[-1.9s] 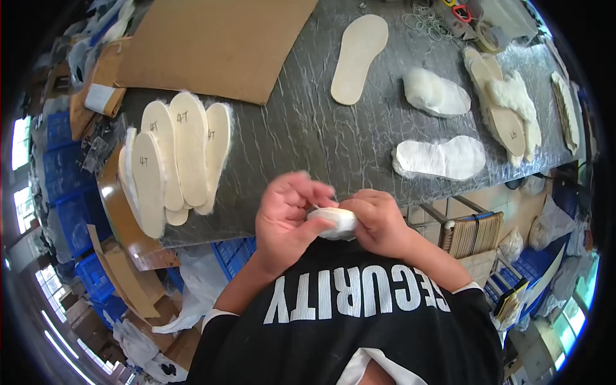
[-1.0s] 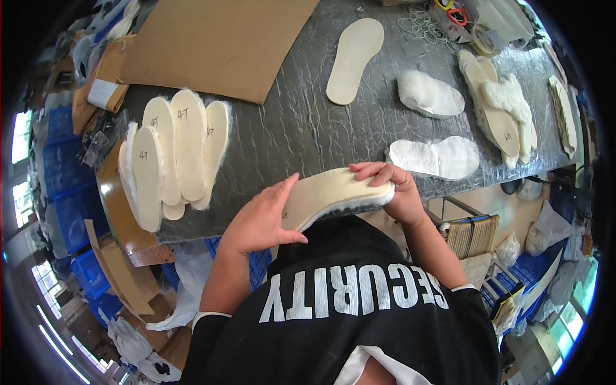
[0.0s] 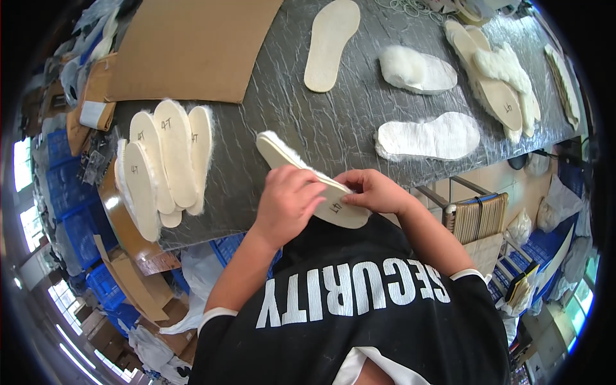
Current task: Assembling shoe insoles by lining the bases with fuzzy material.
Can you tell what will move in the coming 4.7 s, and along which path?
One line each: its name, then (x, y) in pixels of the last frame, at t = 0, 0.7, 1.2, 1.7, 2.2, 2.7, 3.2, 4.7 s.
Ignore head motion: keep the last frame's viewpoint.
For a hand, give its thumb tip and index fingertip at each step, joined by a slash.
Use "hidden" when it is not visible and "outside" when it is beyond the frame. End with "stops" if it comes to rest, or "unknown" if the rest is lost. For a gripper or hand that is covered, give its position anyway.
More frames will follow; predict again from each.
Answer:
fur-lined insole marked 47: (313, 183) (322, 194) (321, 187) (321, 187) (326, 187) (333, 194) (334, 197) (339, 203)
left hand: (319, 196)/(317, 185) (333, 210)/(337, 206) (330, 194)/(330, 187) (337, 208)/(338, 204) (339, 200)/(337, 192) (341, 201)/(341, 195) (342, 200)/(341, 197) (332, 211)/(332, 201)
right hand: (343, 201)/(330, 190) (342, 192)/(342, 190) (341, 188)/(340, 187) (342, 207)/(337, 196) (340, 196)/(337, 184) (356, 218)/(345, 195) (355, 211)/(353, 197) (354, 211)/(359, 199)

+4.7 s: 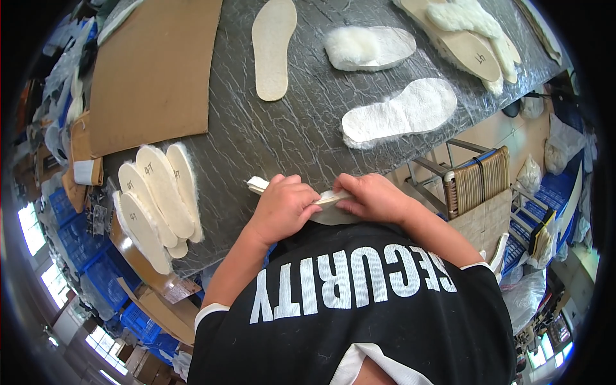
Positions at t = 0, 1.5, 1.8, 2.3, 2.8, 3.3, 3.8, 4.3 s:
fur-lined insole marked 47: (322, 203) (324, 209) (325, 211) (333, 207) (329, 207) (332, 204) (326, 193) (306, 154)
left hand: (317, 212)/(315, 203) (313, 212)/(308, 200) (313, 211)/(309, 203) (321, 213)/(321, 211) (320, 209)/(317, 205) (320, 207)/(316, 206) (298, 203)/(295, 200) (304, 208)/(308, 183)
right hand: (340, 207)/(342, 194) (333, 209)/(337, 199) (329, 209)/(336, 199) (329, 212)/(332, 204) (328, 201)/(331, 197) (345, 212)/(337, 198) (336, 190)/(344, 176) (314, 158)/(296, 131)

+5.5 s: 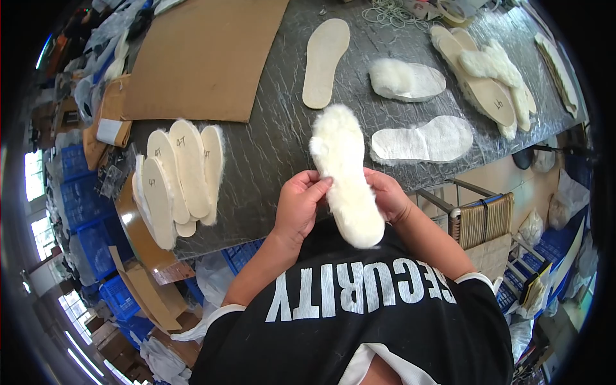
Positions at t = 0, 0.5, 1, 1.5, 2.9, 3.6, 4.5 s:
fur-lined insole marked 47: (346, 175) (341, 196) (347, 219) (336, 217) (317, 232) (324, 232) (323, 216)
left hand: (328, 178)/(330, 178) (308, 186)/(311, 173) (322, 207)/(323, 203) (319, 217)/(322, 214) (301, 220)/(295, 213) (312, 230)/(310, 226) (312, 207)/(308, 209)
right hand: (358, 174)/(335, 173) (353, 190)/(347, 190) (347, 211)/(342, 209) (341, 212)/(345, 211) (337, 234)/(325, 220) (339, 235)/(329, 218) (345, 213)/(345, 207)

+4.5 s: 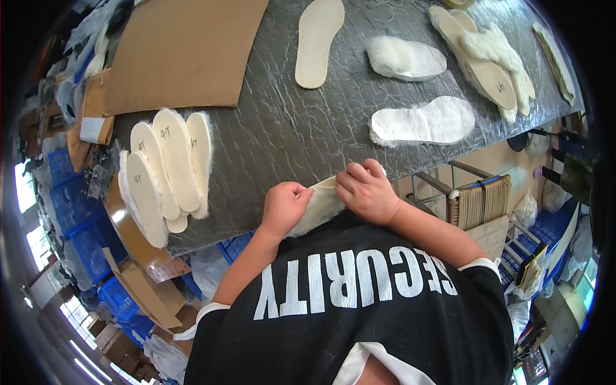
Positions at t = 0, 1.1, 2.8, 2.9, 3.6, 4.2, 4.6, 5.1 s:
fur-lined insole marked 47: (321, 202) (325, 191) (334, 184) (336, 184) (334, 186) (313, 182) (299, 171) (311, 163)
left hand: (309, 193)/(305, 195) (311, 184)/(306, 185) (322, 190)/(318, 188) (323, 189)/(319, 187) (325, 178)/(319, 178) (306, 169)/(300, 171) (290, 164)/(286, 166) (297, 159)/(292, 161)
right hand: (345, 199)/(344, 192) (335, 175)/(344, 174) (369, 167)/(372, 151) (368, 168)/(370, 153) (357, 171)/(355, 163) (332, 163)/(332, 160) (368, 123)/(373, 99) (363, 126)/(367, 103)

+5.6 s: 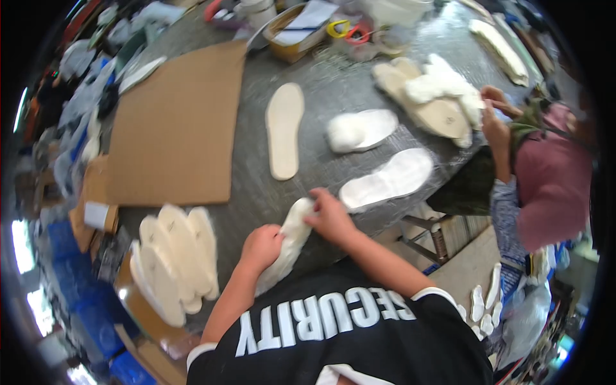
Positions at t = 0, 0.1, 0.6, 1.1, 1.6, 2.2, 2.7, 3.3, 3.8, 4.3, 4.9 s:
fur-lined insole marked 47: (289, 243) (282, 245) (278, 242) (280, 245) (275, 247) (275, 245) (283, 230) (291, 230) (290, 233) (292, 228) (277, 230)
left hand: (281, 238)/(278, 238) (277, 239)/(276, 239) (273, 226)/(270, 228) (273, 231)/(270, 228) (292, 211)/(291, 215) (255, 208)/(275, 207) (296, 259)/(294, 239) (304, 255)/(300, 231) (304, 251)/(301, 235) (307, 257)/(299, 235) (283, 210)/(282, 201)
right hand: (304, 220)/(308, 198) (298, 222)/(301, 201) (292, 222)/(291, 217) (296, 218)/(294, 208) (296, 228)/(296, 226) (306, 227)/(304, 221) (308, 207)/(305, 195) (313, 207)/(314, 200) (314, 205)/(315, 198) (310, 207)/(312, 190) (297, 202)/(298, 181)

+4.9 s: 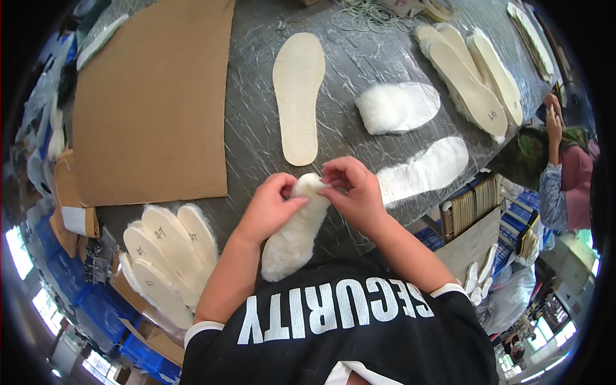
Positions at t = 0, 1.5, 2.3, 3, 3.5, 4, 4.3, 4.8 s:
fur-lined insole marked 47: (296, 227) (312, 265) (386, 229) (389, 197) (392, 197) (468, 71) (485, 83) (485, 83)
white fuzzy liner piece: (101, 40) (101, 40) (101, 40) (101, 40) (101, 40) (101, 40) (101, 40) (88, 46)
left hand: (302, 199)/(299, 185) (334, 312)/(322, 309) (372, 321)/(361, 311) (393, 307)/(370, 314) (393, 264)/(400, 241) (196, 121)/(195, 120) (146, 77)/(141, 74) (95, 45)/(90, 42)
right hand: (321, 192)/(325, 167) (344, 286)/(325, 273) (384, 285)/(373, 293) (399, 268)/(393, 267) (426, 209)/(427, 200) (453, 81)/(452, 58) (275, 186)/(253, 172) (275, 205)/(251, 188)

